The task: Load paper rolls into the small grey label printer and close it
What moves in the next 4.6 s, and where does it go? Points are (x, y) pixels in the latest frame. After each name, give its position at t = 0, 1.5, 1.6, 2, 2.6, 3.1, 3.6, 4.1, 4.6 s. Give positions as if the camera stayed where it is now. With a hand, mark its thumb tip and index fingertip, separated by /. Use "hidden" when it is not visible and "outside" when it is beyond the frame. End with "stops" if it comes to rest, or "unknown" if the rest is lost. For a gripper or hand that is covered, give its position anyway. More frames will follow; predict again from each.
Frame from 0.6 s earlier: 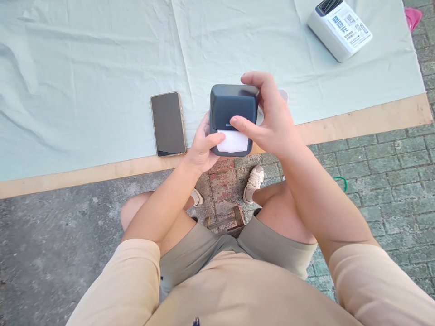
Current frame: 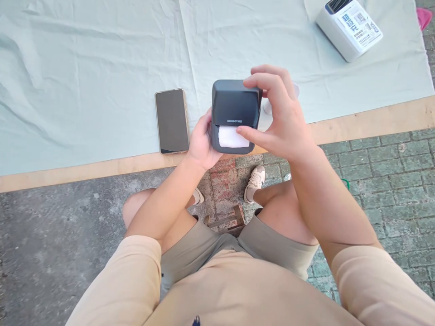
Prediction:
small grey label printer: (235, 116) (243, 100) (243, 101) (243, 100) (242, 102) (246, 105) (246, 104) (243, 119) (239, 117)
white paper roll with wide black core: (233, 136) hidden hidden (330, 98) stops
white paper roll with narrow core: (268, 105) (268, 105) (268, 105) (268, 105) (305, 64) (244, 110) (243, 125) (241, 139) (235, 140)
left hand: (214, 101)/(230, 108) (229, 110)/(235, 111) (228, 110)/(235, 113) (229, 110)/(234, 114) (229, 113)/(234, 112) (238, 117)/(235, 111) (239, 129)/(235, 113) (222, 109)/(237, 112) (216, 99)/(232, 109)

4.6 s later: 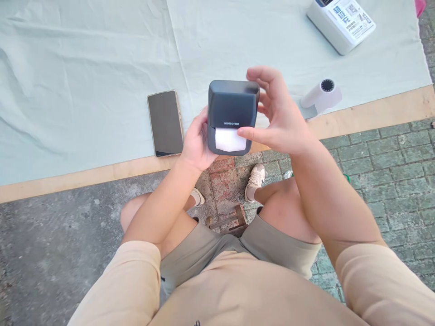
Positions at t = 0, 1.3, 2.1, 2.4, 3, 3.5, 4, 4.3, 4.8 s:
small grey label printer: (232, 116) (233, 100) (235, 99) (235, 99) (239, 101) (241, 101) (233, 118) (229, 117) (239, 105)
white paper roll with wide black core: (320, 93) (320, 93) (327, 92) (351, 66) (238, 110) (240, 123) (233, 142) (227, 140) (237, 121)
white paper roll with narrow core: (230, 139) (274, 88) (272, 95) stops
left hand: (207, 99)/(226, 109) (218, 108)/(228, 110) (220, 109)/(227, 109) (222, 110)/(227, 109) (226, 113)/(227, 111) (239, 135)/(228, 111) (211, 116)/(229, 106) (204, 103)/(224, 109) (224, 116)/(230, 112)
right hand: (231, 132)/(242, 85) (254, 98)/(264, 86) (312, 95)/(336, 83) (341, 82)/(364, 52) (240, 115)/(235, 122) (278, 87)/(295, 37) (226, 119)/(235, 76) (224, 127)/(233, 73) (236, 111)/(234, 108)

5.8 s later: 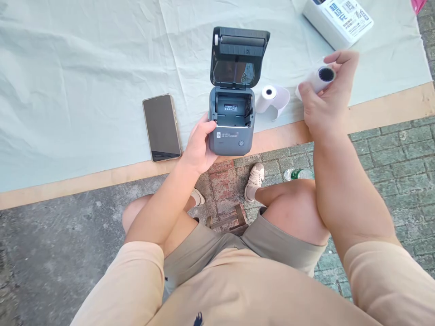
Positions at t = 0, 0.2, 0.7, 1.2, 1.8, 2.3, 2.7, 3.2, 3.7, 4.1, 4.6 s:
small grey label printer: (233, 103) (234, 103) (233, 104) (233, 106) (236, 108) (234, 106) (229, 105) (235, 123) (231, 123) (228, 121) (241, 114)
white paper roll with wide black core: (302, 91) (310, 86) (315, 96) stops
white paper roll with narrow core: (266, 98) (266, 98) (267, 97) (240, 111) (242, 113) (237, 118) (227, 116) (235, 140) (231, 143) (227, 140) (242, 127)
left hand: (216, 115)/(224, 116) (216, 115)/(224, 114) (219, 116)/(224, 115) (221, 119)/(223, 114) (226, 122)/(225, 115) (222, 118)/(223, 115) (218, 116)/(222, 114) (229, 143)/(226, 117) (206, 110)/(222, 115) (205, 107)/(221, 112) (228, 127)/(228, 114)

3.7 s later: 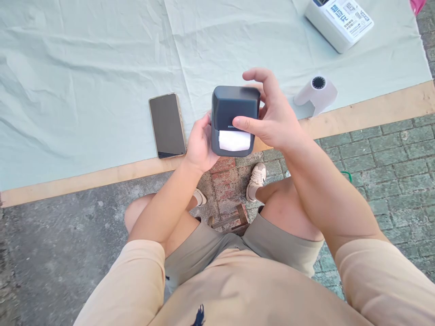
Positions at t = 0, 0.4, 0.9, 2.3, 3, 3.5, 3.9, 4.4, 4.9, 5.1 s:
small grey label printer: (235, 120) (232, 118) (245, 111) (232, 102) (237, 111) (239, 108) (239, 107) (242, 105) (238, 105) (238, 105)
white paper roll with wide black core: (312, 91) (312, 91) (312, 91) (314, 87) (240, 119) (244, 103) (243, 108) stops
white paper roll with narrow core: (235, 140) (231, 137) (245, 124) (263, 106) stops
left hand: (211, 107)/(226, 112) (210, 105)/(225, 109) (233, 123)/(232, 112) (217, 109)/(221, 113) (225, 115)/(224, 113) (226, 117)/(226, 113) (229, 118)/(226, 113) (231, 118)/(226, 113) (227, 117)/(225, 115) (226, 117)/(225, 113)
right hand: (227, 126)/(238, 81) (234, 136)/(242, 84) (240, 124)/(233, 114) (303, 93)/(333, 74) (238, 123)/(232, 119) (237, 108)/(237, 103) (242, 106)/(236, 108) (246, 114)/(234, 102) (241, 110)/(245, 107) (240, 111)/(247, 109)

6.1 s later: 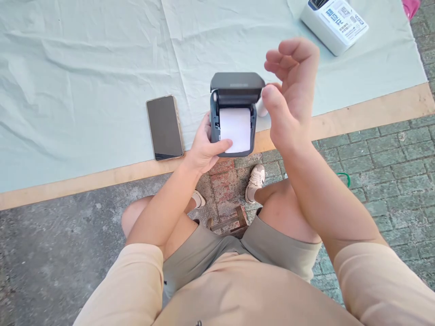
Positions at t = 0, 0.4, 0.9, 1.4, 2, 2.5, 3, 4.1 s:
small grey label printer: (235, 114) (232, 124) (229, 124) (230, 121) (241, 111) (230, 107) (232, 105) (236, 108)
white paper roll with wide black core: (235, 125) (234, 145) (231, 146) (231, 142) (241, 124) (344, 50) (313, 88) (313, 91)
white paper roll with narrow core: (262, 107) (262, 107) (262, 107) (262, 107) (262, 107) (262, 107) (262, 107) (237, 111)
left hand: (235, 138)/(222, 114) (210, 116)/(223, 111) (204, 110)/(221, 114) (207, 112)/(223, 113) (229, 124)/(231, 113) (214, 112)/(226, 116) (215, 111)/(227, 114) (224, 115)/(227, 112)
right hand: (258, 98)/(272, 50) (228, 120)/(233, 84) (230, 129)/(228, 93) (230, 130)/(240, 103) (247, 122)/(238, 117) (324, 72)/(334, 31) (304, 97)/(309, 76) (243, 119)/(224, 102)

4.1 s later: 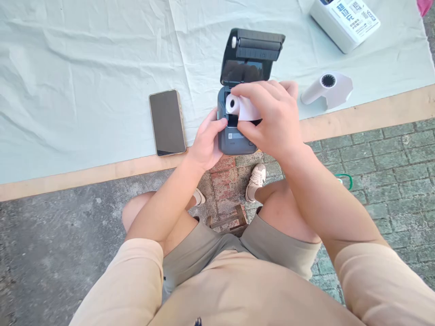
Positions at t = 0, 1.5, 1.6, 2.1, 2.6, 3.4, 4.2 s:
small grey label printer: (241, 104) (241, 120) (240, 120) (234, 118) (246, 107) (234, 104) (231, 103)
white paper roll with wide black core: (320, 89) (320, 89) (320, 89) (320, 89) (320, 89) (320, 89) (320, 79)
white paper roll with narrow core: (242, 107) (240, 137) (239, 137) (231, 136) (246, 123) (255, 114) (266, 102)
left hand: (228, 110)/(232, 108) (236, 131)/(233, 114) (226, 116)/(235, 113) (209, 109)/(229, 109) (237, 121)/(233, 110) (219, 110)/(227, 112) (219, 109)/(224, 110)
right hand: (248, 115)/(229, 97) (239, 112)/(246, 81) (230, 120)/(240, 87) (235, 127)/(251, 89) (246, 126)/(236, 109) unknown

